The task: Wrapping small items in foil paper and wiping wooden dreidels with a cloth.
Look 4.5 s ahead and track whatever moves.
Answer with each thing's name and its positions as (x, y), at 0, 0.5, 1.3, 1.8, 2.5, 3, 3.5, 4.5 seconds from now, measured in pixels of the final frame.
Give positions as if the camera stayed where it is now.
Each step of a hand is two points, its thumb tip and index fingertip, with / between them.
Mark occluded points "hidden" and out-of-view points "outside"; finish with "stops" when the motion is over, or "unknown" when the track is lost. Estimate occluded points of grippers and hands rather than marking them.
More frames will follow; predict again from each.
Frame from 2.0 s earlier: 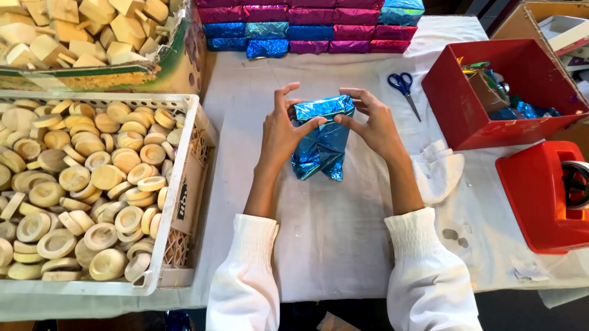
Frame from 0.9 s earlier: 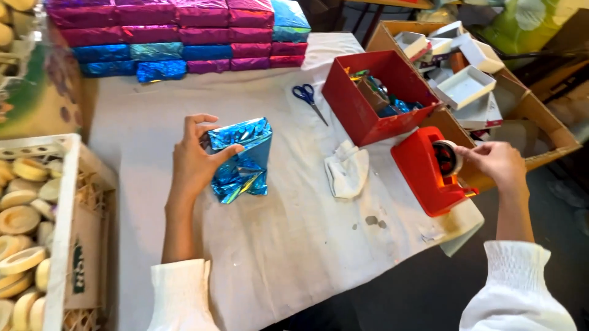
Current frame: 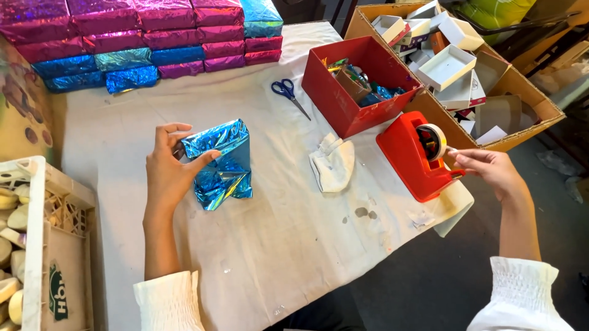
blue foil-wrapped box: (221, 163) (218, 164) (216, 164) (213, 169) (211, 170) stops
strip of clear tape: (448, 155) (455, 178) hidden hidden hidden (224, 155) (223, 151) (216, 148)
right hand: (461, 157)/(455, 152) (464, 177)/(477, 172) (367, 198)/(376, 172) unknown

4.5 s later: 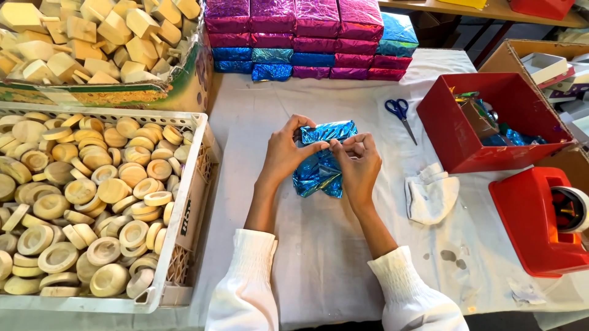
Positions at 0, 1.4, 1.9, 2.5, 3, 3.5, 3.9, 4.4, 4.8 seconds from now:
blue foil-wrapped box: (323, 156) (320, 121) (365, 124) (348, 145) (361, 164) (351, 139) (352, 139) (342, 140) (351, 142)
left hand: (326, 146)/(311, 128) (296, 112)/(286, 108) (330, 139)/(321, 132) (329, 162)/(323, 141) (338, 174)/(332, 151) (327, 147)/(318, 132) (329, 145)/(318, 133) (323, 148)/(315, 131) (343, 138)/(338, 118)
right hand: (335, 140)/(347, 144) (361, 147)/(367, 142) (366, 144)/(377, 132) (353, 162)/(364, 139) (355, 176)/(363, 154) (355, 159)/(355, 146) (360, 160)/(362, 146) (343, 162)/(356, 114) (366, 146)/(358, 120)

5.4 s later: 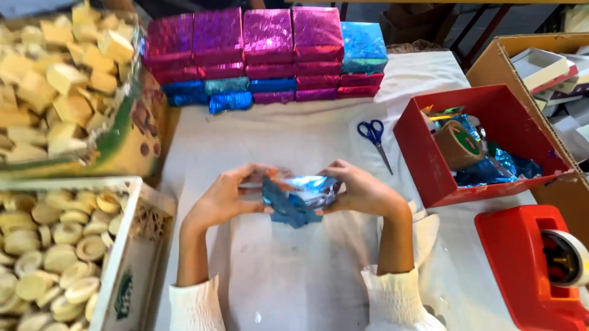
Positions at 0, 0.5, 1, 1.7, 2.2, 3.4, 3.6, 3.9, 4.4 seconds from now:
blue foil-wrapped box: (298, 200) (290, 201) (286, 199) (295, 207) (296, 207) (313, 210) (313, 209) (317, 210) (310, 209)
left hand: (274, 213)/(278, 174) (264, 200)/(262, 176) (263, 188)/(261, 173) (259, 203)/(266, 179) (265, 193)/(272, 179) (310, 223)/(312, 209) (302, 214)/(308, 199) (312, 209)/(312, 204) (312, 181)/(308, 178)
right hand: (322, 217)/(315, 184) (315, 216)/(309, 179) (320, 202)/(316, 177) (329, 214)/(322, 175) (334, 198)/(320, 179) (335, 195)/(320, 180) (336, 195)/(320, 181) (338, 192)/(323, 180) (335, 198)/(326, 184)

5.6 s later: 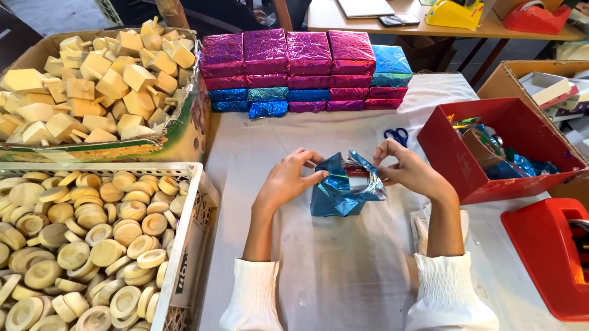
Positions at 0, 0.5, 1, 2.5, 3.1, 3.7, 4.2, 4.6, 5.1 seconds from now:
left hand: (325, 174)/(321, 164) (328, 186)/(324, 166) (325, 181)/(318, 168) (370, 198)/(360, 191) (337, 164)/(323, 167) (360, 182)/(341, 178) (322, 151)/(314, 116) (309, 175)/(312, 145) (323, 174)/(323, 163)
right hand: (378, 171)/(374, 159) (378, 180)/(366, 162) (379, 179)/(371, 165) (374, 180)/(366, 168) (375, 180)/(369, 168) (372, 181)/(366, 171) (372, 177)/(366, 168) (371, 177)/(364, 169) (367, 177)/(369, 163)

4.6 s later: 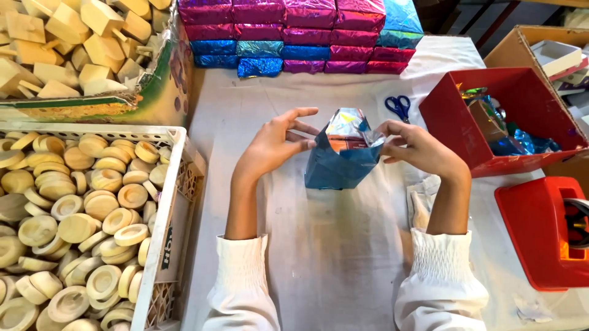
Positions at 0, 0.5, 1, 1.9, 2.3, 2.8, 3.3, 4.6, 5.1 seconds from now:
left hand: (313, 145)/(317, 111) (327, 144)/(328, 132) (329, 136)/(325, 128) (326, 118)/(321, 110) (331, 167)/(327, 138) (344, 150)/(332, 142) (345, 149)/(343, 140) (353, 143)/(342, 124) (344, 143)/(338, 118)
right hand: (380, 150)/(373, 140) (376, 149)/(380, 133) (382, 158)/(372, 145) (368, 165)/(368, 146) (368, 162)/(369, 146) (372, 158)/(376, 145) (370, 160)/(364, 142) (364, 158)/(365, 147) (359, 153)/(367, 142)

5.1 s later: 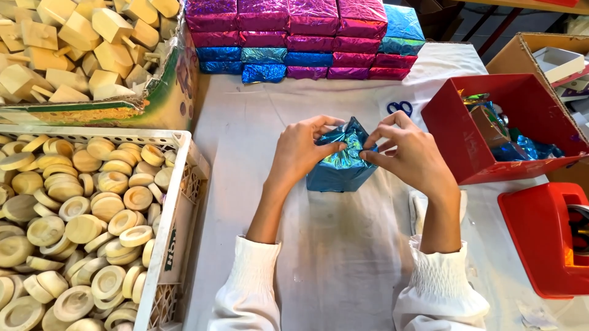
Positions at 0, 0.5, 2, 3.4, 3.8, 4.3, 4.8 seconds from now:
left hand: (346, 148)/(340, 123) (342, 145)/(342, 121) (337, 139)/(335, 116) (344, 147)/(344, 127) (346, 150)/(349, 135) (343, 145)/(349, 131) (341, 141)/(349, 133)
right hand: (361, 158)/(368, 147) (361, 154)/(365, 138) (352, 153)/(356, 134) (365, 141)/(359, 131) (363, 138)/(358, 129) (363, 150)/(356, 131) (361, 136)/(359, 134)

